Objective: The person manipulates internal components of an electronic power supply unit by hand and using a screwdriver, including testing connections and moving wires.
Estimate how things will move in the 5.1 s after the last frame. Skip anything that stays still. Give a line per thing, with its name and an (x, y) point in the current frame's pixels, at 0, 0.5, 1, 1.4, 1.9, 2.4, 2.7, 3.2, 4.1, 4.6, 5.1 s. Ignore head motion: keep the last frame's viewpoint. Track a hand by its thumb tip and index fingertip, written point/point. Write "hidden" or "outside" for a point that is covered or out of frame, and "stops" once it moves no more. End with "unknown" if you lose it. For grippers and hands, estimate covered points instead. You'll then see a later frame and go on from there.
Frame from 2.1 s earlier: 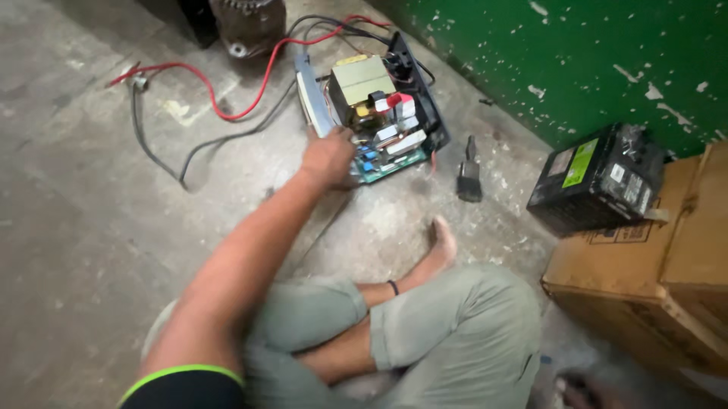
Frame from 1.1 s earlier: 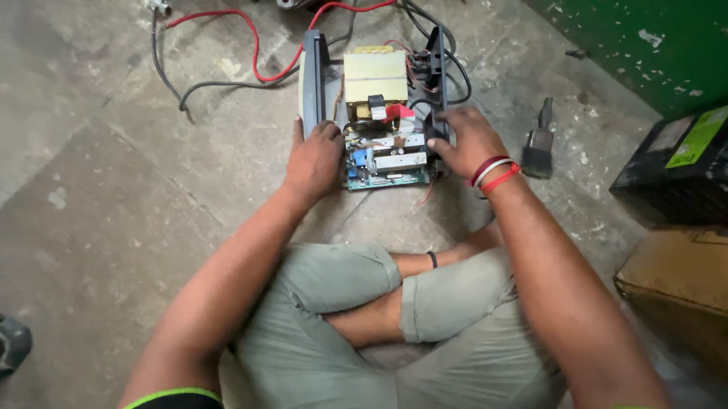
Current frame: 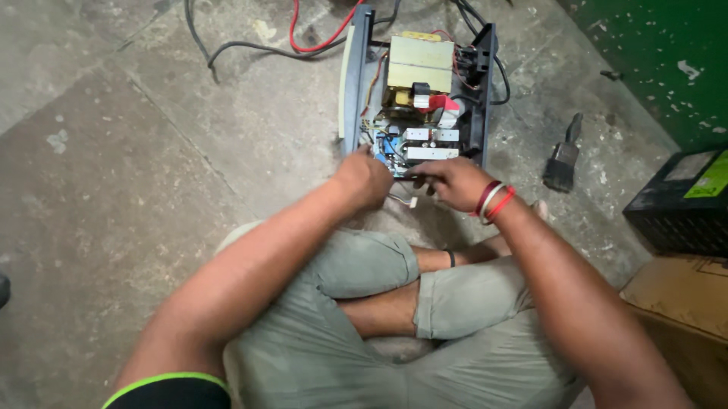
open power supply unit: (417, 100) (417, 97) (418, 104) (410, 123) (400, 128) (400, 127) (400, 128) (407, 124) (412, 131) (400, 129) (403, 134)
left hand: (375, 186)/(375, 181) (380, 128)/(367, 101) (358, 127)/(338, 131) (363, 128)/(351, 127) (363, 140)/(361, 145) (362, 136)/(362, 142) (362, 135)/(361, 140) (347, 103)/(346, 86) (363, 147)/(366, 130) (396, 189)/(402, 167) (404, 198)/(406, 158)
right hand: (432, 184)/(409, 172) (479, 135)/(500, 119) (475, 146)/(487, 145) (473, 177)/(489, 184) (408, 208)/(406, 174) (399, 236)/(401, 198) (411, 209)/(411, 191) (422, 196)/(414, 177) (423, 191)/(409, 169) (472, 211)/(466, 181) outside

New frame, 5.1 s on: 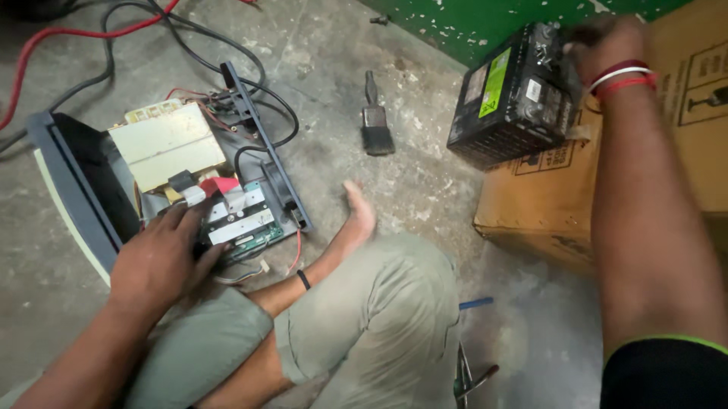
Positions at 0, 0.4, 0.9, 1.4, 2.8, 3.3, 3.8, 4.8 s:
left hand: (224, 247)/(204, 201) (227, 246)/(206, 203) (222, 248)/(205, 202) (222, 252)/(206, 200) (224, 248)/(203, 202) (223, 250)/(204, 205) (224, 251)/(204, 204) (206, 254)/(185, 210)
right hand: (571, 48)/(573, 33) (556, 64)/(549, 48) (561, 69)/(554, 55) (554, 62)/(552, 50) (561, 77)/(578, 65) (565, 63)/(572, 55) (558, 65)/(552, 54) (421, 184)/(428, 179)

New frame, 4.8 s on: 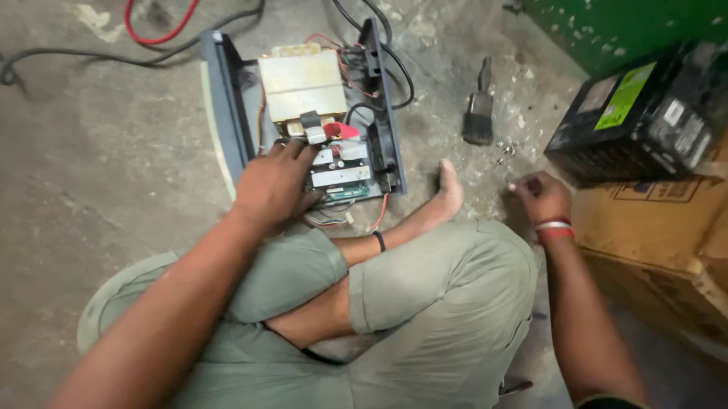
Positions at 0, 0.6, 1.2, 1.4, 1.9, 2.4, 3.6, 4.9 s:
left hand: (317, 194)/(312, 151) (310, 174)/(310, 159) (310, 173)/(307, 154) (314, 170)/(310, 150) (323, 201)/(316, 182) (338, 193)/(340, 187) (330, 167)/(329, 157) (328, 166)/(329, 158)
right hand: (513, 187)/(521, 184) (398, 198)/(413, 178) (376, 196)/(377, 193) (401, 186)/(401, 182) (389, 193)/(388, 186) (382, 186)/(386, 179) (376, 189)/(378, 181) (372, 191)/(373, 180)

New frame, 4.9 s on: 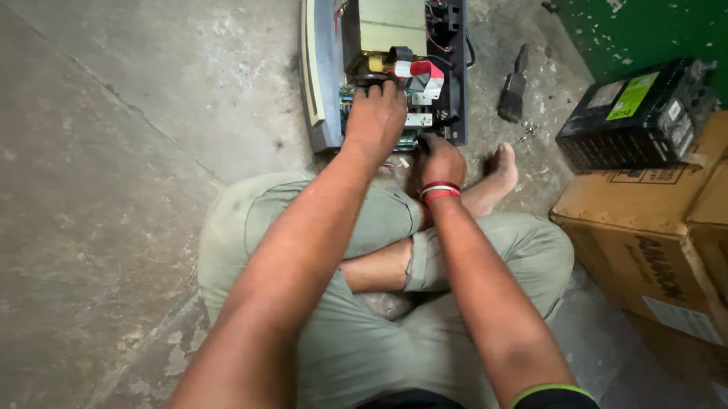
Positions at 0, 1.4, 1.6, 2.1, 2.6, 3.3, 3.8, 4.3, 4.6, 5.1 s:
left hand: (391, 110)/(392, 102) (395, 122)/(395, 99) (392, 118)/(394, 98) (394, 126)/(393, 101) (393, 127)/(392, 92) (394, 131)/(397, 90) (393, 131)/(397, 91) (391, 130)/(392, 93) (396, 129)/(396, 93) (390, 128)/(389, 98)
right hand: (420, 144)/(422, 135) (427, 148)/(426, 145) (424, 149)/(427, 143) (418, 146)/(424, 142) (416, 144)/(418, 144) (414, 148)/(415, 144) (414, 148)/(414, 144) (416, 147)/(416, 144) (419, 154)/(419, 156) (511, 131)/(516, 127)

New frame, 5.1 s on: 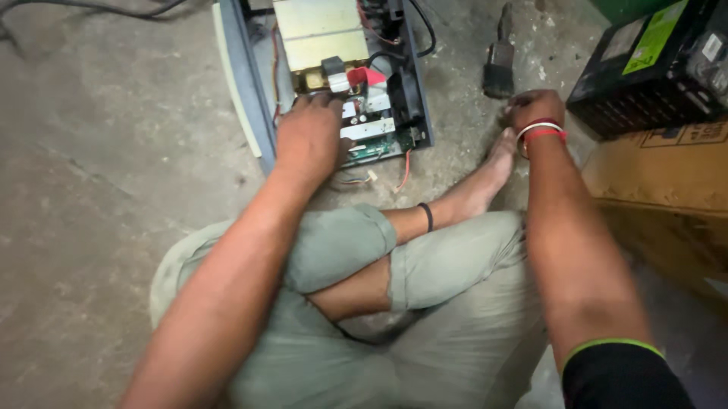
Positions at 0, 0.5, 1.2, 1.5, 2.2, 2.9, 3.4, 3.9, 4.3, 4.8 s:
long yellow screwdriver with green handle: hidden hidden (640, 310) (640, 310) (580, 322) (524, 332) (524, 330) (531, 338) (518, 346) (551, 372)
small metal screw: hidden (483, 103) (462, 252) (320, 261) (393, 256) (388, 262) (396, 273) (400, 282) (399, 282) (359, 257)
left hand: (345, 144)/(335, 114) (354, 134)/(336, 120) (442, 224)/(450, 208) (393, 221)/(393, 207) (383, 263)/(386, 245) (373, 270)/(385, 259) (383, 278)/(393, 265) (387, 284)/(398, 272) (387, 285)/(397, 273) (341, 253)/(358, 244)
right hand: (508, 106)/(514, 100) (476, 108)/(484, 102) (492, 259)/(494, 254) (560, 315)/(553, 310) (516, 311)/(517, 296) (568, 371)/(550, 336) (573, 367)/(551, 334) (575, 372)/(558, 336) (571, 371)/(555, 338) (528, 341)/(523, 332)

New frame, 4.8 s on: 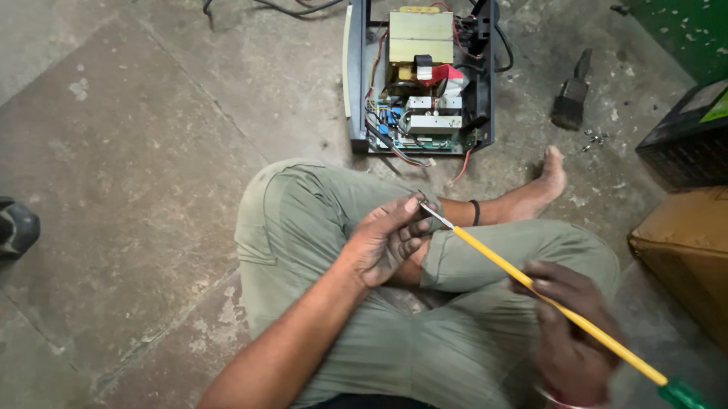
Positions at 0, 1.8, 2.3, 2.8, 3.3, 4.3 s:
open power supply unit: (421, 70) (440, 85) (434, 81) (429, 78) (423, 75) (417, 80)
long yellow screwdriver with green handle: (565, 311) (491, 134) (474, 106) (516, 135) (551, 138) (496, 121)
small metal screw: (421, 203) (386, 103) (395, 103) (404, 102) (420, 88) (385, 90)
left hand: (407, 200)/(420, 201) (394, 59)/(397, 58) unknown
right hand: (551, 303)/(547, 289) (471, 125)/(468, 122) (445, 99)/(444, 96) (506, 128)/(502, 125) (531, 125)/(524, 122) (480, 112)/(476, 109)

